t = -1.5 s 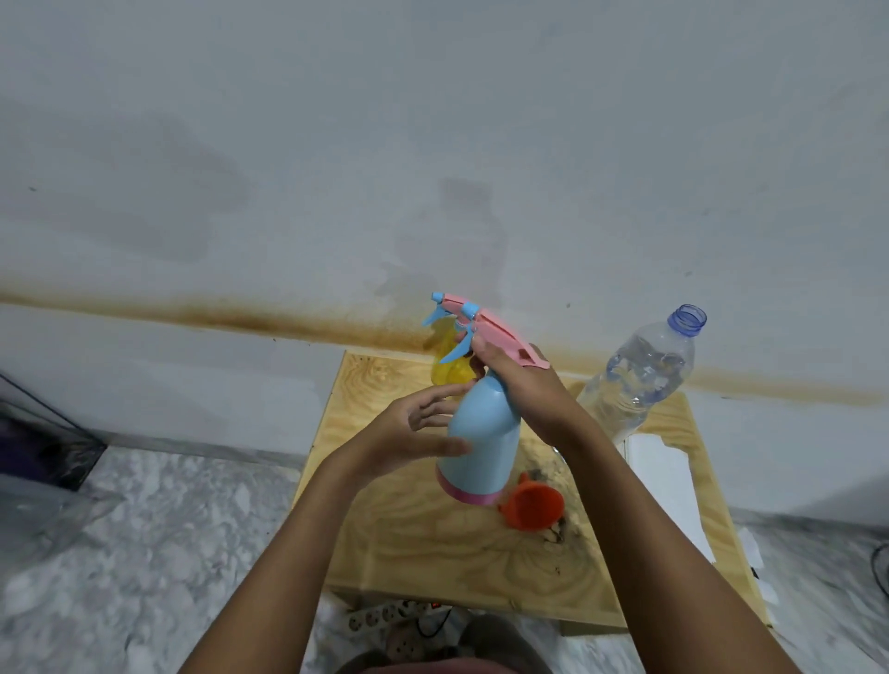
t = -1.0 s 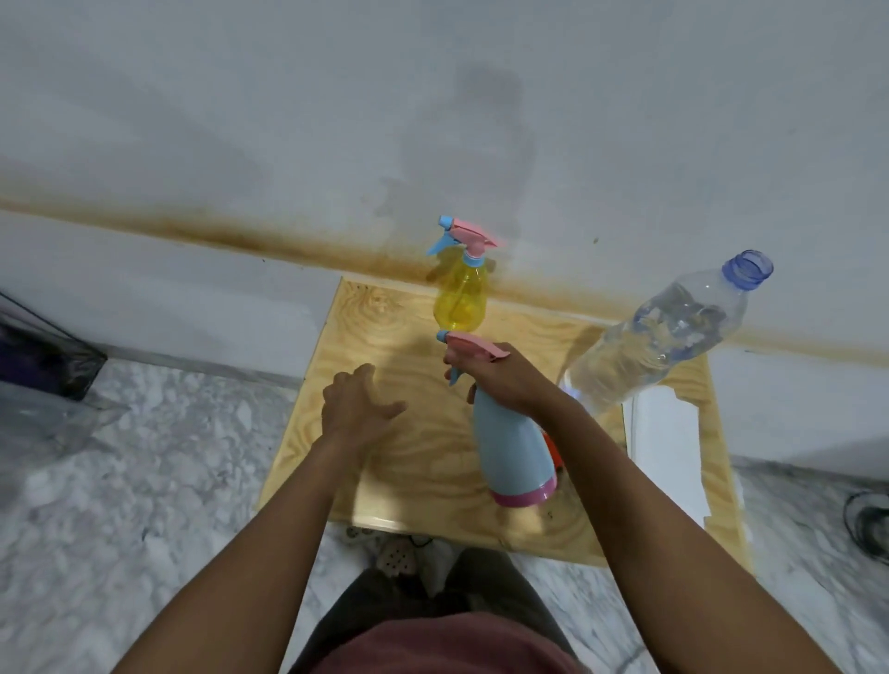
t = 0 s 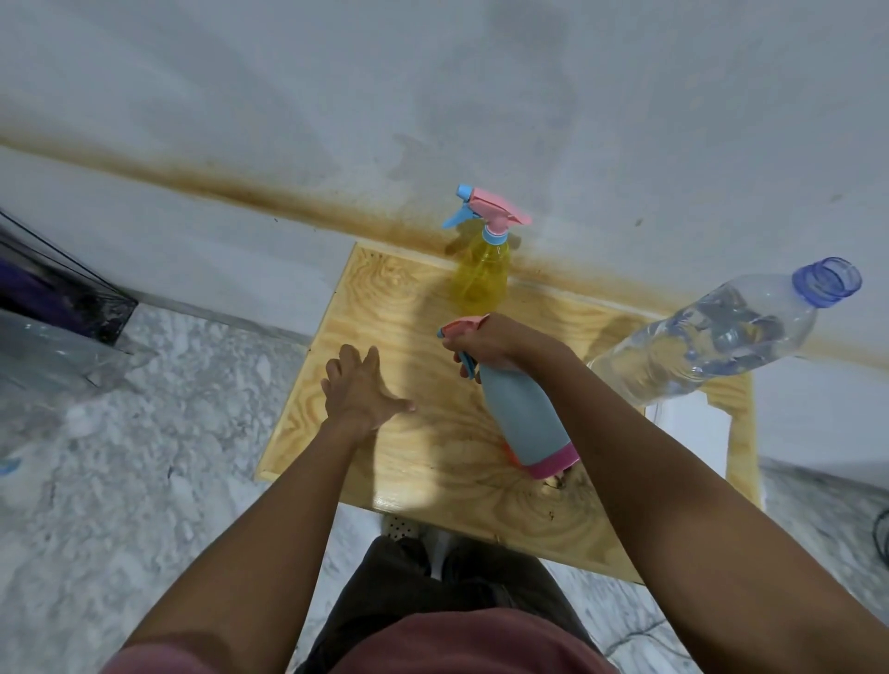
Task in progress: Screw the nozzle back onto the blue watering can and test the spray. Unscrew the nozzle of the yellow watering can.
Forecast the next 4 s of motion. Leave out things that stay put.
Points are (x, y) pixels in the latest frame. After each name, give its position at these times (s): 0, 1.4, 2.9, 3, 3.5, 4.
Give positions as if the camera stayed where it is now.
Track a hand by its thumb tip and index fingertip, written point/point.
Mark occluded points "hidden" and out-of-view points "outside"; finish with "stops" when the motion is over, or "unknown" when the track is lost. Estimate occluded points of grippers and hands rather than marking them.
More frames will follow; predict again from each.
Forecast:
blue spray bottle: (524, 411) (448, 366) (392, 254) stops
yellow spray bottle body: (482, 275) (482, 275) (480, 271) (479, 272) (465, 293) (492, 329)
pink and blue spray nozzle with tube: (493, 211) (493, 211) (500, 223) (497, 223) (506, 188) (553, 164)
left hand: (419, 403)/(374, 349) (472, 393)/(446, 331) (416, 310)/(378, 277) (428, 330)/(387, 297) (497, 312)/(458, 245) (525, 348)/(504, 266)
right hand: (445, 339)/(445, 341) (417, 305)/(424, 281) (475, 247)/(508, 232) (479, 243)/(497, 231) (477, 236)/(500, 226) (524, 227)/(535, 220)

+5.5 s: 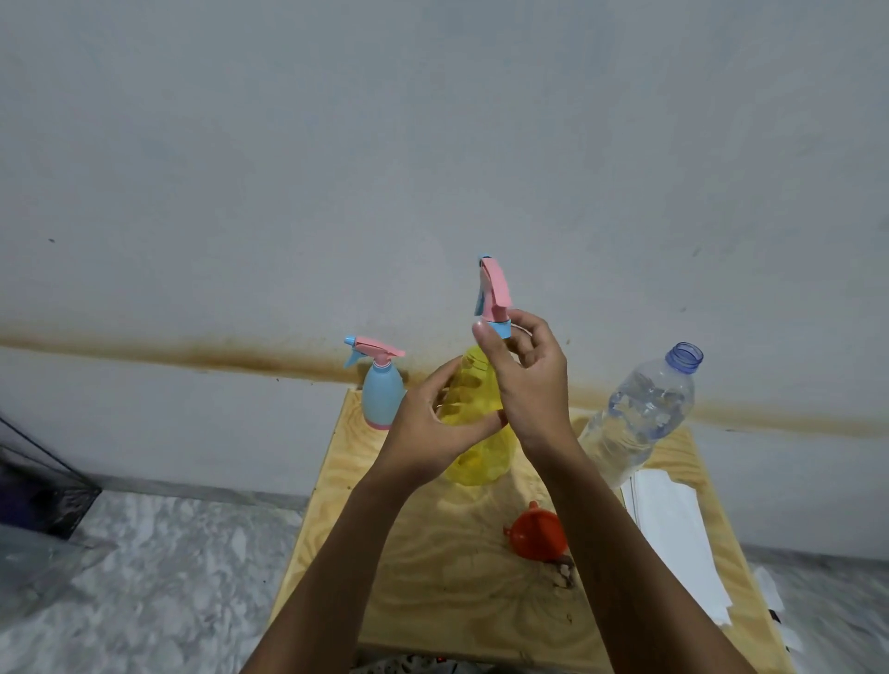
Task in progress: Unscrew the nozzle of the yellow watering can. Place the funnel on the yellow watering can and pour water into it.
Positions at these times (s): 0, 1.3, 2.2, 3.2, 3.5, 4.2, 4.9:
yellow spray bottle body: (475, 420) (466, 489) (462, 498) (470, 494) (471, 499) (477, 505) (477, 505)
pink and blue spray nozzle with tube: (495, 295) (526, 361) (472, 449) (463, 454) stops
orange funnel: (538, 534) (538, 534) (538, 534) (559, 519) (549, 533) (522, 454) (498, 448)
left hand: (504, 412)/(478, 355) (492, 511)/(460, 461) (490, 505)/(462, 471) (501, 510)/(460, 464) (493, 507)/(463, 465) (484, 476)/(469, 439) (472, 432)/(474, 433)
right hand: (481, 322)/(496, 312) (536, 380)/(525, 387) (485, 445)/(485, 464) (575, 516)/(574, 499) (576, 509)/(568, 507) (528, 421)/(512, 413) (493, 413)/(476, 409)

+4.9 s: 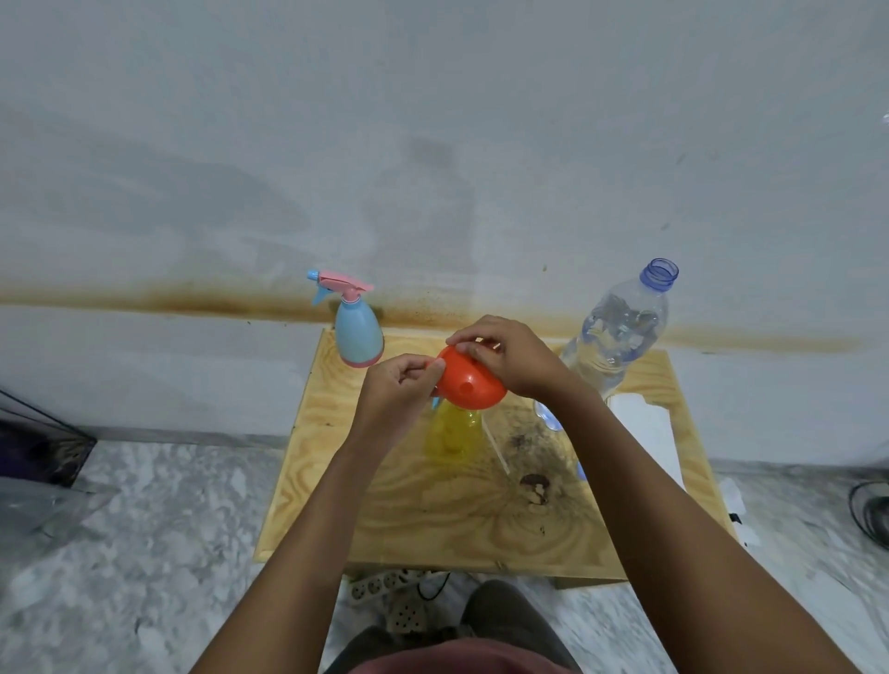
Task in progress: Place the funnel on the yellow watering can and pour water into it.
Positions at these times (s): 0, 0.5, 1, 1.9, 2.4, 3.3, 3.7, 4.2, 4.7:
large clear plastic water bottle: (611, 339) (611, 339) (611, 339) (610, 347) (618, 321) (615, 454) (611, 473) (612, 476) (618, 477)
left hand: (441, 363)/(443, 364) (436, 372)/(434, 374) (432, 370)/(435, 352) stops
right hand: (462, 343)/(445, 340) (482, 347)/(475, 335) (605, 380)/(659, 355) (591, 333)/(647, 294) (603, 305)/(661, 254) (554, 401)/(551, 333) (543, 418)/(531, 358) (543, 418)/(528, 369) (546, 418)/(528, 381)

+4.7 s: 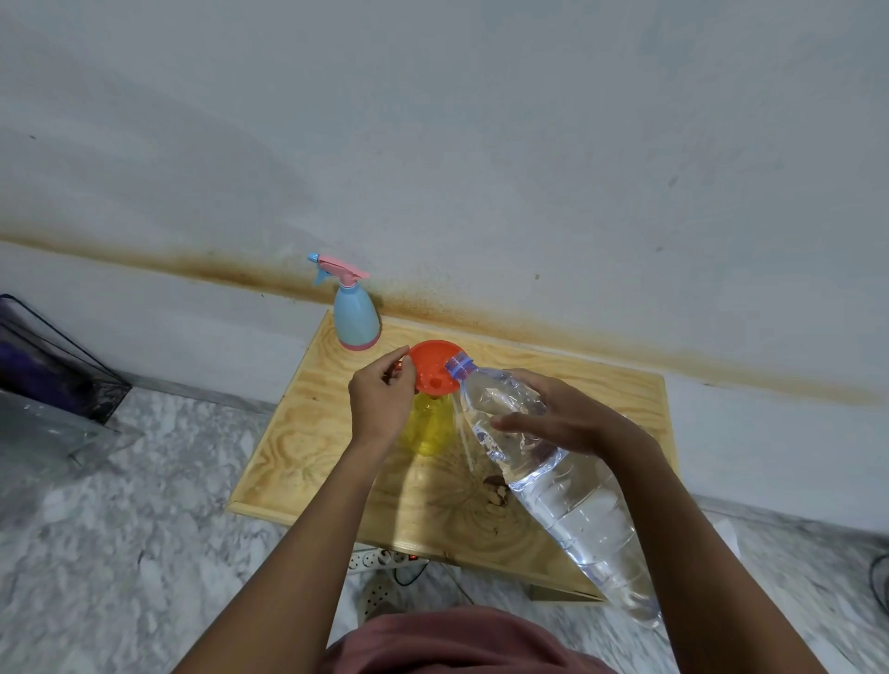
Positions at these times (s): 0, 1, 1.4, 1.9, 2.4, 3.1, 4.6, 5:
large clear plastic water bottle: (553, 485) (556, 489) (557, 488) (557, 487) (551, 482) (556, 390) (584, 329) (584, 329)
right hand: (492, 417)/(487, 381) (496, 422)/(489, 384) (494, 422)/(488, 384) (496, 422)/(490, 378) (489, 423)/(484, 374) (547, 363)/(584, 308) (480, 369)/(486, 357) (456, 374)/(455, 366)

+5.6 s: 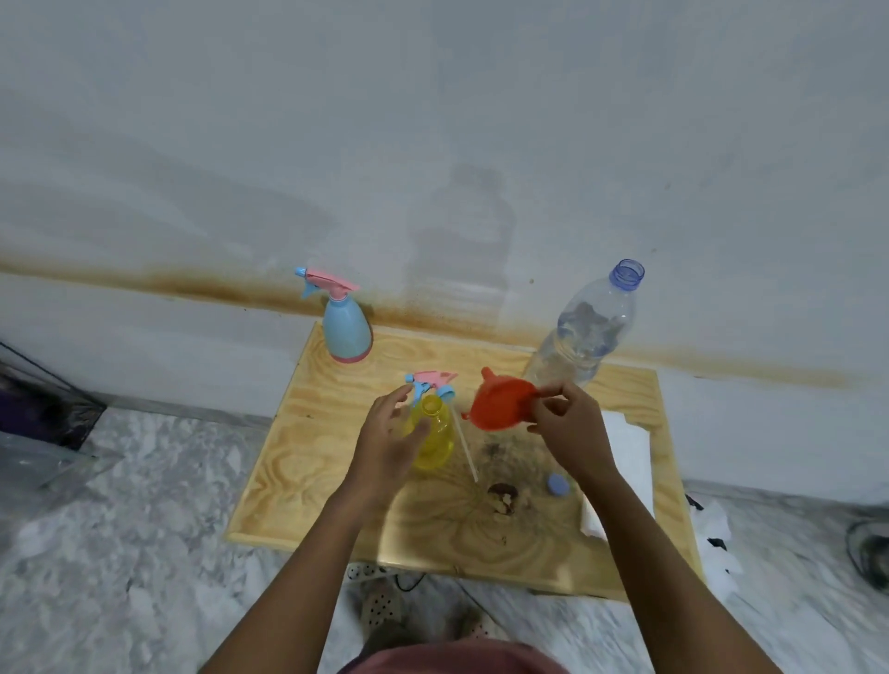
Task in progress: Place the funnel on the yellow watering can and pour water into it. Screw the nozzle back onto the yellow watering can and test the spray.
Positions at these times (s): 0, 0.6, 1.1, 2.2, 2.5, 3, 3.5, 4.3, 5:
yellow spray bottle body: (431, 434) (430, 432) (433, 431) (427, 432) (430, 430) (433, 424) (428, 424) (440, 417) (451, 409)
pink and blue spray nozzle with tube: (432, 381) (432, 381) (432, 381) (442, 354) (489, 326) (537, 278) (491, 298) (461, 330) (470, 308)
orange funnel: (501, 402) (510, 419) (501, 431) stops
left hand: (429, 413)/(415, 385) (443, 426)/(428, 401) (444, 427)/(429, 400) (446, 427)/(430, 396) (454, 443)/(428, 401) (454, 435)/(439, 395) (452, 433)/(431, 387) (471, 410)/(446, 372) (481, 401)/(464, 362)
right hand: (531, 400)/(531, 399) (527, 451)/(528, 440) (537, 444)/(531, 445) (449, 370)/(451, 376) (485, 347)/(487, 338) (522, 300)/(522, 282) (482, 320)/(483, 301) (451, 355)/(458, 345) (469, 341)/(460, 334)

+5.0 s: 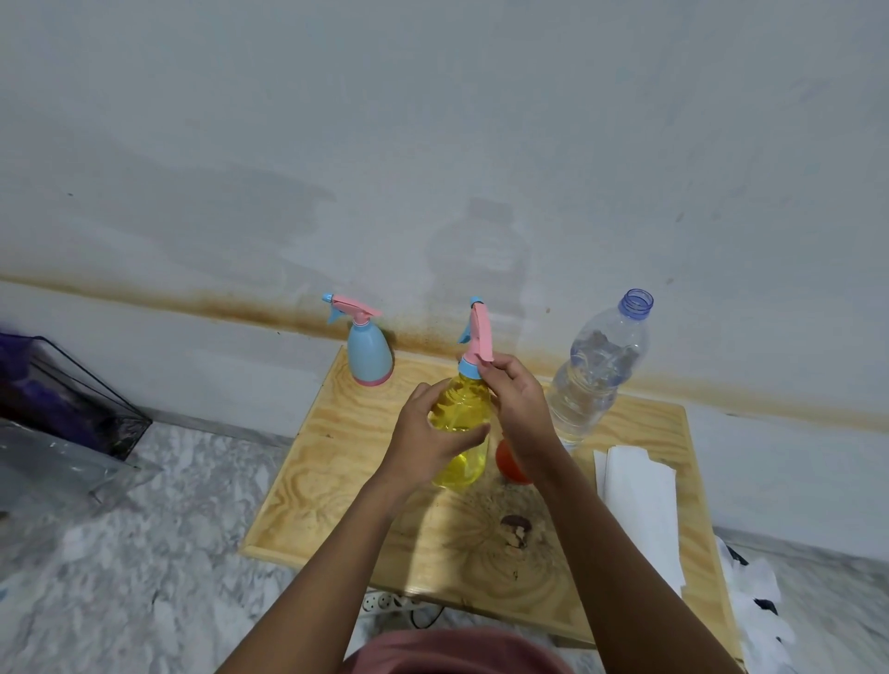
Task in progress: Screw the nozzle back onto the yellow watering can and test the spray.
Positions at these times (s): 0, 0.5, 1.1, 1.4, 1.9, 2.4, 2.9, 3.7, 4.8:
yellow spray bottle body: (460, 432) (462, 424) (460, 427) (461, 433) (461, 432) (461, 461) (490, 509) (488, 496) (454, 471)
pink and blue spray nozzle with tube: (479, 333) (489, 327) (466, 325) (478, 331) (478, 333) (467, 354) (426, 410) (423, 406) (424, 367)
left hand: (488, 426)/(473, 386) (490, 416)/(479, 376) (486, 418)/(479, 378) (489, 426)/(484, 385) (489, 428)/(479, 384) (457, 481)/(447, 432) (393, 480)/(350, 443) (398, 485)/(349, 456) (449, 501)/(444, 429)
right hand: (477, 365)/(469, 358) (470, 356)/(471, 344) (464, 358)/(477, 347) (466, 364)/(466, 347) (471, 368)/(466, 354) (443, 356)/(433, 350) (409, 421)/(405, 413) (414, 419)/(412, 429) (414, 377)/(406, 380)

